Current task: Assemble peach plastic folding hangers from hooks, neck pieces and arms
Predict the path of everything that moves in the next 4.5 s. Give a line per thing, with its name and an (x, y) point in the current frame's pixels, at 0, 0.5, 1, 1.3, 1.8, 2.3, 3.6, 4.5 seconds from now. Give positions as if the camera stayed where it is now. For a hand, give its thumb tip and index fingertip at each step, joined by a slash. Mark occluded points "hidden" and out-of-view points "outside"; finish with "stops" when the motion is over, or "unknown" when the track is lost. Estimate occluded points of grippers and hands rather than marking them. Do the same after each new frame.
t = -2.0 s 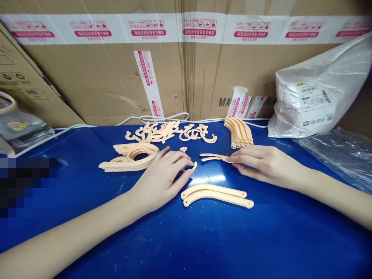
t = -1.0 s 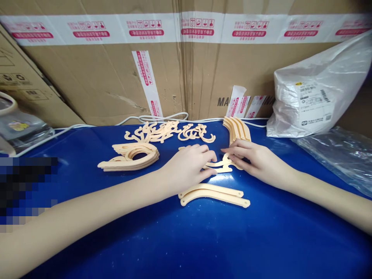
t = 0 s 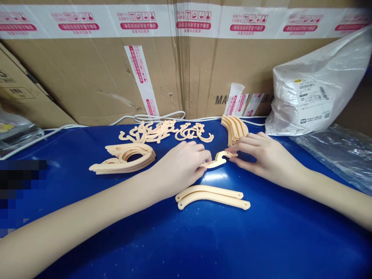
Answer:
large peach hanger hook: hidden hidden hidden hidden (186, 165) (181, 159) (209, 161) (206, 164)
small peach neck piece: (217, 162) (215, 160) (215, 157) (214, 157) (209, 159) stops
small peach neck piece: (220, 156) (218, 154) (217, 152) (217, 152) (211, 155) stops
left hand: (206, 165)/(208, 167) (206, 162)/(203, 166) (202, 159)/(200, 163) (202, 156)/(198, 160) (188, 171)/(191, 165) (186, 170)/(184, 170) (190, 181)/(201, 181) (192, 180)/(193, 172)
right hand: (232, 158)/(228, 155) (231, 159)/(224, 158) (231, 156)/(225, 155) (230, 157)/(226, 155) (227, 175)/(214, 167) (227, 178)/(216, 174) (226, 176)/(209, 169) (228, 187)/(207, 180)

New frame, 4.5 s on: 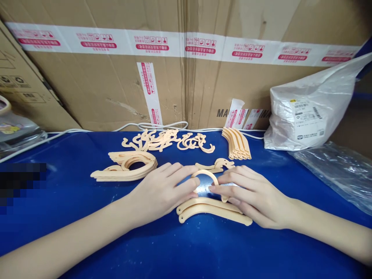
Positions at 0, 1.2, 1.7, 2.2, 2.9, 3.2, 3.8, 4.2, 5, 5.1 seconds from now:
large peach hanger hook: (210, 175) (226, 155) (219, 157) (216, 159) (216, 164) (215, 167) (216, 167) (219, 164) (223, 162) (223, 162)
peach curved hanger arm: (215, 211) (215, 211) (217, 212) (223, 213) (158, 199) (156, 193) (165, 195) (167, 196) (176, 195) (176, 195)
left hand: (196, 192)/(196, 183) (207, 226)/(195, 210) (199, 211)/(191, 211) (200, 211)/(189, 208) (177, 168)/(184, 176) (194, 203)/(176, 205) (182, 202)/(182, 200) (183, 204)/(186, 204) (187, 202)/(197, 193) (188, 202)/(198, 193)
right hand: (231, 201)/(211, 192) (228, 176)/(222, 172) (218, 176)/(215, 177) (218, 180)/(213, 181) (216, 183)/(212, 183) (215, 189)/(211, 186) (216, 188)/(209, 177) (217, 185)/(212, 180) (217, 185)/(214, 178) (218, 184)/(215, 177)

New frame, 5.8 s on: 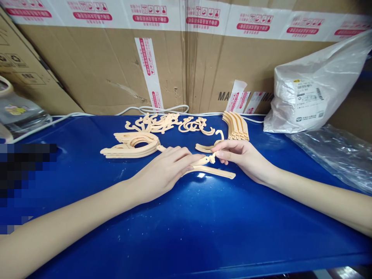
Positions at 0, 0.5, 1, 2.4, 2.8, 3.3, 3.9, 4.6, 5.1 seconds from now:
large peach hanger hook: (221, 137) (220, 139) (220, 140) (223, 139) (222, 139) (223, 139) (184, 118) (183, 134) (190, 140)
peach curved hanger arm: (182, 161) (182, 161) (181, 161) (178, 161) (178, 161) (178, 161) (176, 156) (166, 172) (167, 174)
left hand: (191, 167)/(203, 159) (187, 165)/(206, 160) (185, 166)/(203, 162) (187, 166)/(200, 161) (187, 167)/(201, 160) (185, 165)/(199, 160) (186, 154)/(191, 145) (187, 146)/(191, 156) (191, 154)/(195, 161)
right hand: (216, 156)/(212, 153) (214, 157)/(211, 157) (214, 157)/(211, 159) (214, 155)/(211, 156) (214, 156)/(211, 158) (213, 157)/(209, 157) (210, 176)/(200, 168) (213, 174)/(210, 176) (211, 174)/(210, 171)

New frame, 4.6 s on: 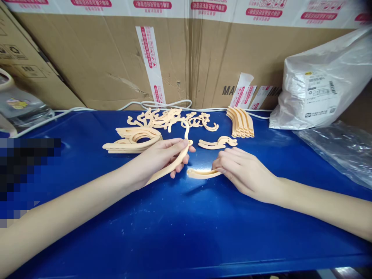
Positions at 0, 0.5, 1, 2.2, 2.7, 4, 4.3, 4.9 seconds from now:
large peach hanger hook: (187, 129) (194, 135) (196, 139) (198, 139) (201, 138) (203, 146) (203, 146) (207, 147)
peach curved hanger arm: (170, 167) (170, 170) (170, 167) (168, 180) (172, 176) (173, 175) (174, 176) (176, 178)
peach curved hanger arm: (215, 173) (216, 165) (216, 167) (217, 172) (218, 173) (219, 170) (218, 166) (217, 156)
left hand: (192, 142)/(196, 152) (195, 149)/(199, 157) (195, 147)/(197, 162) (199, 161)/(203, 163) (198, 158)/(204, 160) (200, 163)/(202, 169) (198, 162)/(200, 171) (202, 167)/(197, 178)
right hand: (219, 170)/(215, 173) (217, 171)/(214, 167) (214, 171)/(206, 160) (215, 175)/(207, 166) (214, 178)/(210, 170) (215, 175)/(215, 168) (217, 174)/(215, 164) (218, 174)/(206, 160)

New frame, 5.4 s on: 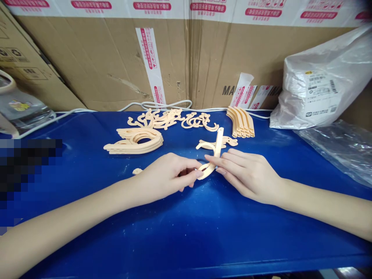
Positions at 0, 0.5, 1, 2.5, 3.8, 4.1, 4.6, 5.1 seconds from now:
large peach hanger hook: (212, 148) (218, 147) (217, 143) (212, 157) (217, 153) (218, 148) (225, 148) (232, 144)
peach curved hanger arm: (174, 175) (189, 176) (201, 174) (214, 170) (219, 169) (220, 169) (221, 168) (227, 165)
peach curved hanger arm: (217, 153) (225, 148) (220, 137) (217, 154) (222, 148) (222, 144) (232, 144) (240, 140)
small peach neck piece: (216, 146) (216, 146) (216, 146) (216, 146) (223, 141) (226, 140) (228, 136) (232, 109)
left hand: (202, 174)/(198, 184) (209, 188)/(209, 177) (203, 176)/(202, 172) (192, 164)/(202, 163) (215, 137)/(223, 142) (229, 137)/(232, 139) (226, 140)/(228, 141) (227, 115)/(223, 120)
right hand: (221, 172)/(207, 159) (221, 165)/(226, 166) (223, 159)/(226, 157) (222, 157)/(225, 158) (218, 170)/(220, 170) (224, 169)/(220, 171) (222, 172)/(218, 171) (224, 167)/(224, 167)

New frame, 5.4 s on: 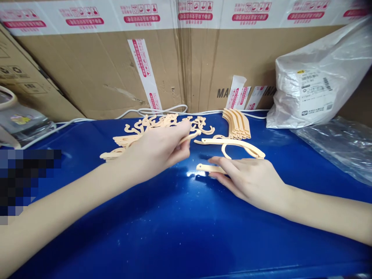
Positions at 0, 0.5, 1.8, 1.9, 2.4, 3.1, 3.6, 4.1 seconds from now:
large peach hanger hook: (226, 146) (217, 151) (217, 148) (217, 148) (216, 148) (213, 155) stops
peach curved hanger arm: (221, 170) (217, 173) (215, 178) stops
peach curved hanger arm: (234, 142) (222, 146) (221, 142) (221, 142) (221, 143) (217, 149) stops
small peach neck piece: (191, 136) (192, 171) (191, 177) (190, 177) (190, 180) stops
left hand: (187, 146)/(181, 151) (190, 175)/(190, 176) (197, 187)/(184, 187) (198, 188)/(181, 189) (198, 188)/(182, 187) (194, 183)/(178, 181) (192, 180)/(181, 182) (194, 187)/(179, 184)
right hand: (215, 173)/(216, 166) (211, 180)/(209, 175) (209, 183)/(212, 177) (210, 183)/(213, 177) (210, 185)/(213, 179) (209, 183)/(218, 184) stops

